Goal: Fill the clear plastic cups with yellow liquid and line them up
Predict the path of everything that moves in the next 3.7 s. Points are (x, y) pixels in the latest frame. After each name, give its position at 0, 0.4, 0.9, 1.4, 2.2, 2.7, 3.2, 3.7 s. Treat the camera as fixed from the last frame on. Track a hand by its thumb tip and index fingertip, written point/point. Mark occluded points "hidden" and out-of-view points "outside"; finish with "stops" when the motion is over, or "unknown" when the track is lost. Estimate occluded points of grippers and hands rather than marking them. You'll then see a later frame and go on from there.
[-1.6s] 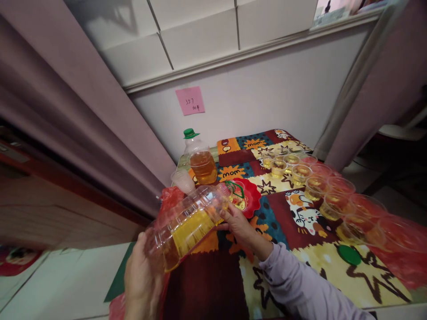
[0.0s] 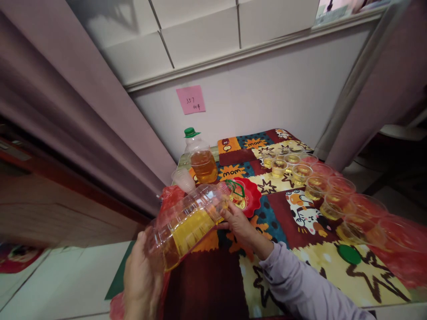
open oil bottle with pink label and green handle: (189, 225) (190, 225) (191, 225) (185, 233) (184, 232) (183, 232) (180, 232) (178, 233)
clear plastic cup: (239, 195) (239, 195) (239, 195) (239, 195) (239, 195) (235, 194) (275, 171) (287, 173)
right hand: (218, 208)/(214, 199) (218, 209)/(214, 199) (216, 213)/(218, 191) (197, 238)/(204, 209) (238, 192)/(242, 179) (230, 195)/(237, 184) (268, 177)/(268, 167) (283, 184)/(285, 173)

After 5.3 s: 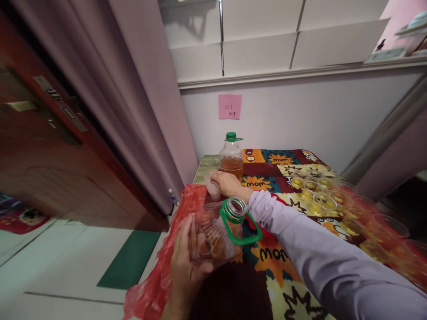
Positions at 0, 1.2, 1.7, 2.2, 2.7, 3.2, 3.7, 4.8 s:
open oil bottle with pink label and green handle: (215, 236) (215, 232) (220, 232) (220, 229) (226, 233) stops
clear plastic cup: (213, 184) (263, 199) (267, 206) stops
left hand: (207, 267)/(187, 220) (210, 257)/(190, 215) (218, 257)/(197, 213) (217, 255)/(196, 211) (203, 237)/(194, 215) (178, 238)/(191, 234) (185, 236)/(196, 231) (189, 232)/(193, 227)
right hand: (212, 182)/(209, 181) (265, 197)/(263, 200) (270, 208)/(268, 207) (250, 260)/(245, 214) (240, 253)/(238, 212) (252, 244)/(243, 208) (257, 235)/(250, 203) (257, 223)/(248, 205)

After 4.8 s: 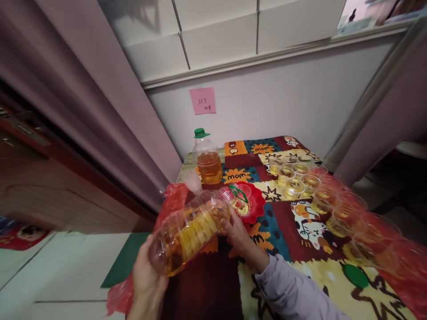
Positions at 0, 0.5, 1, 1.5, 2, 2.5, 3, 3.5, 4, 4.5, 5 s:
left hand: (156, 235)/(160, 230) (157, 232)/(161, 227) (158, 231)/(161, 227) (157, 229)/(161, 226) (157, 228)/(164, 223) (157, 226)/(165, 223) stops

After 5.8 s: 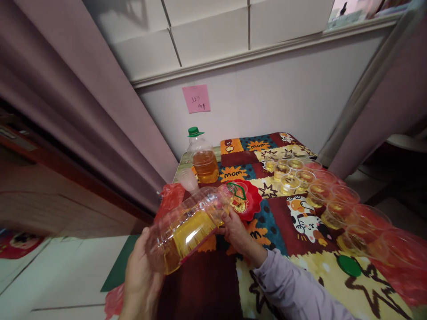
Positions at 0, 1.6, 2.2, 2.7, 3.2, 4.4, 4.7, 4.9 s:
clear plastic cup: (239, 197) (239, 197) (239, 197) (235, 197) (287, 190) (295, 208) stops
left hand: (154, 226)/(162, 221) (159, 237)/(162, 231) (170, 256)/(164, 216) (171, 257)/(161, 217) (169, 255)/(161, 216) (170, 260)/(161, 218) (173, 265)/(161, 220) (177, 269)/(160, 223)
right hand: (221, 211)/(216, 203) (207, 232)/(213, 202) (230, 202)/(234, 186) (232, 198)/(237, 186) (285, 192)/(284, 181) (291, 189)/(295, 179) (239, 181)/(238, 182) (198, 184)/(196, 182)

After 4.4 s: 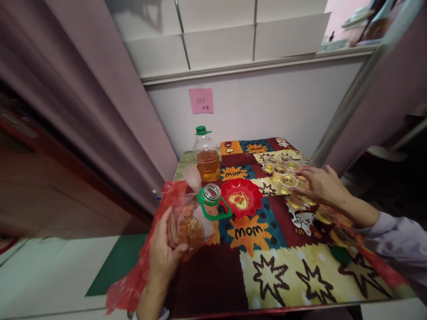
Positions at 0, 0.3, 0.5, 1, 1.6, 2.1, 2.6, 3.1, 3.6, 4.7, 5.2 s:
open oil bottle with pink label and green handle: (191, 220) (193, 223) (195, 225) (191, 226) (190, 226) (190, 223) (201, 219) (195, 226) (199, 223) (208, 221) (208, 226)
clear plastic cup: hidden hidden hidden (190, 179) (219, 174) (238, 196) stops
left hand: (182, 245)/(169, 209) (185, 251)/(169, 212) (188, 255)/(169, 214) (183, 261)/(164, 216) (181, 256)/(166, 214) (179, 246)/(167, 211) (193, 244)/(176, 207) (162, 234)/(156, 211) (156, 236)/(173, 227) (180, 247)/(173, 226) (176, 235)/(184, 227)
right hand: (290, 186)/(293, 177) (244, 176)/(243, 177) (204, 179)/(202, 178) (192, 179)/(193, 181) (218, 174)/(219, 177) (239, 196)/(238, 198) (219, 239)/(220, 204) (210, 241)/(214, 201) (216, 235)/(220, 197) (232, 225)/(227, 194) (236, 214)/(223, 194)

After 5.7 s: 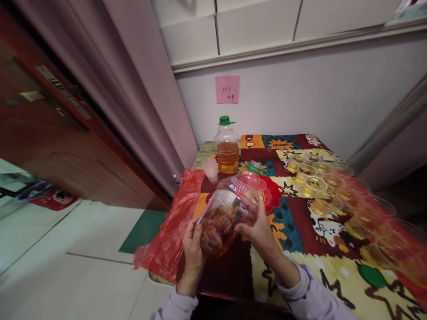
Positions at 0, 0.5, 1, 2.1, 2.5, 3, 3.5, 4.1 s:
open oil bottle with pink label and green handle: (226, 214) (218, 215) (216, 217) (204, 212) (205, 206) (209, 204) (210, 202) (213, 199)
left hand: (197, 224)/(201, 217) (189, 226)/(188, 214) (182, 221)/(190, 216) (169, 220)/(171, 217) (172, 213)/(173, 209) (178, 208)/(176, 203) (181, 202)/(179, 198) (185, 196)/(181, 194)
right hand: (235, 224)/(251, 192) (226, 232)/(245, 193) (216, 244)/(236, 193) (233, 213)/(231, 187) (229, 202)/(234, 181) (234, 199)/(236, 180) (238, 195)/(239, 179) (242, 192)/(239, 179)

